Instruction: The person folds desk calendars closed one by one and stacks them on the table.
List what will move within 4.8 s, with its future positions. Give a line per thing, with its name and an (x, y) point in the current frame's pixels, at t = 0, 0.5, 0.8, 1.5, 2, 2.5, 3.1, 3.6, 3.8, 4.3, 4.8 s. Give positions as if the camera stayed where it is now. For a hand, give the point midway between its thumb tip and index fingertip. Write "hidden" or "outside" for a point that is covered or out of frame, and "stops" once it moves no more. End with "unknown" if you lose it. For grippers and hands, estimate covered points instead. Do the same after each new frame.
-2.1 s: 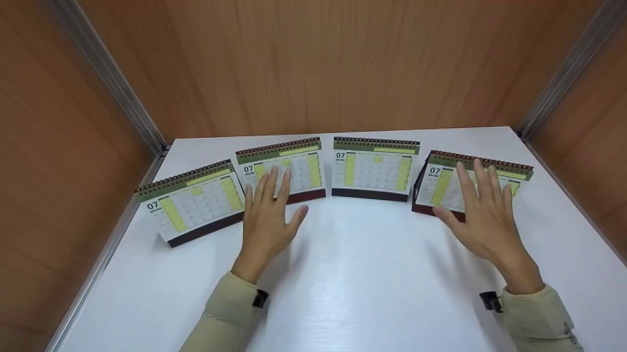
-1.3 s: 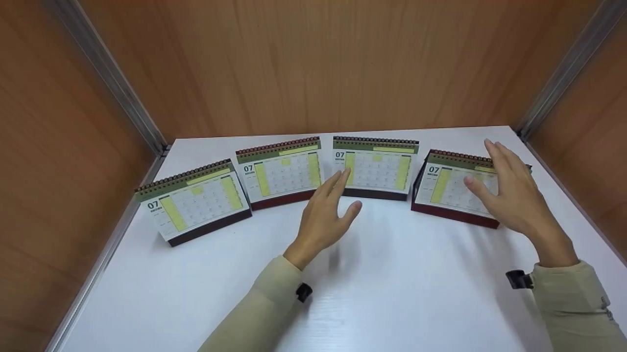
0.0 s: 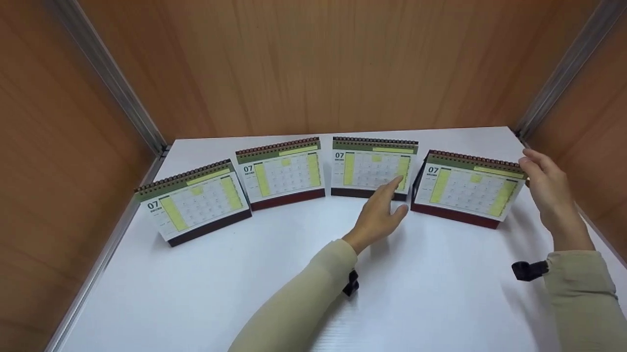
left hand: (401, 190) (413, 186) (421, 188) stops
right hand: (520, 151) (508, 160) (505, 164) (512, 167) unknown

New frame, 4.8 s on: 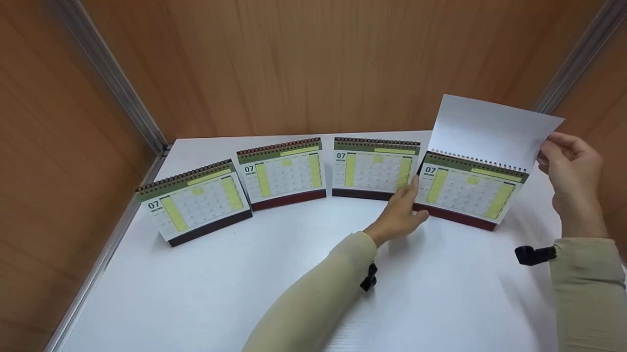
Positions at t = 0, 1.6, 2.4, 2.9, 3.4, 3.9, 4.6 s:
right hand: (537, 140) (537, 149) (519, 168) (515, 171) stops

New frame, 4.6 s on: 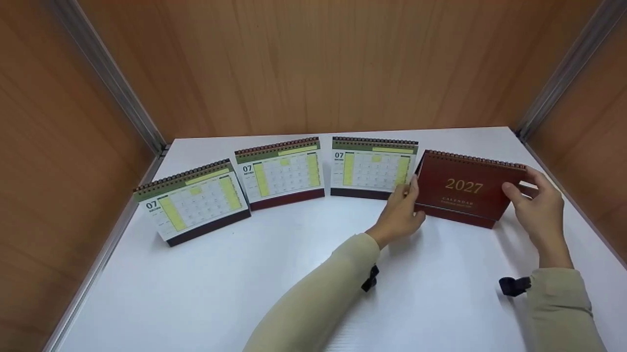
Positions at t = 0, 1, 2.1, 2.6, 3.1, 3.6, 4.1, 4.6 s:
red 2027 desk calendar: (465, 190) (471, 198) (419, 210) (389, 218) (371, 224) (363, 230) (360, 236) (356, 239)
left hand: (415, 193) (418, 201) (365, 202) (339, 205) (323, 206) (317, 210) (315, 215) (313, 219)
right hand: (510, 173) (518, 174) (458, 180) (422, 189) (401, 191) (392, 198) (382, 206) (381, 208)

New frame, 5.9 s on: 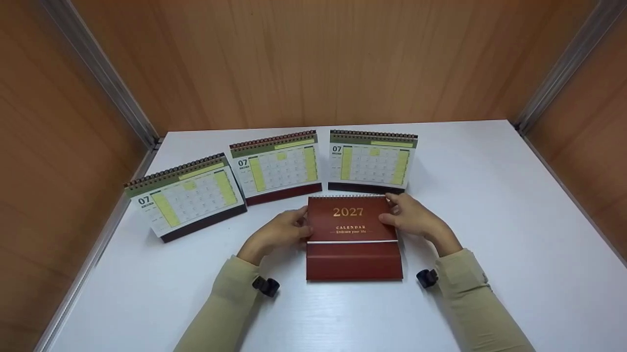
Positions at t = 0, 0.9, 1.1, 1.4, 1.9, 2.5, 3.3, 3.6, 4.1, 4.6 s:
left hand: (308, 217) (305, 201) (305, 190) (313, 182) (325, 192) unknown
right hand: (377, 205) (376, 199) (376, 193) (371, 189) (358, 193) (353, 202) unknown

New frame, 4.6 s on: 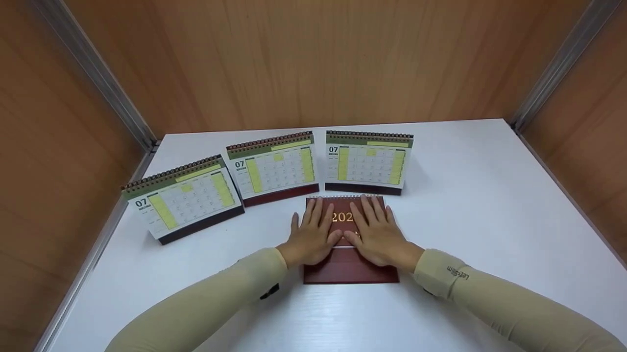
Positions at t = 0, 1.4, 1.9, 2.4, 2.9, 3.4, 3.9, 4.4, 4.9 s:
right hand: (344, 217) (343, 217) (343, 216) (348, 216) (368, 195) (382, 197) (385, 210) (382, 213) (376, 217)

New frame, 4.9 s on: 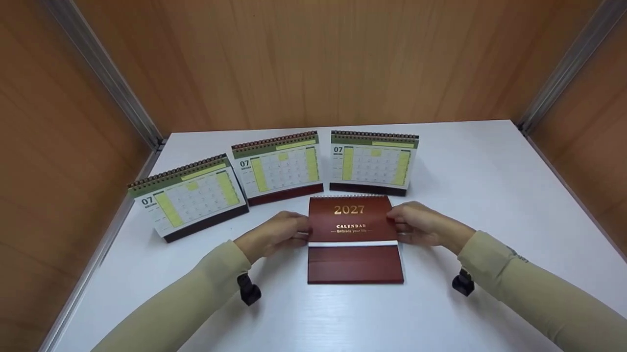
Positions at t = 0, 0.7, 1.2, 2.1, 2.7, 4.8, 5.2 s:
red 2027 desk calendar: (354, 239) (359, 237) (379, 237) (417, 235) (441, 236) (468, 236) (468, 237)
left hand: (309, 225) (313, 224) (332, 224) (370, 225) (394, 225) (423, 227) (399, 216)
right hand: (380, 217) (391, 216) (407, 214) (442, 208) (463, 205) unknown

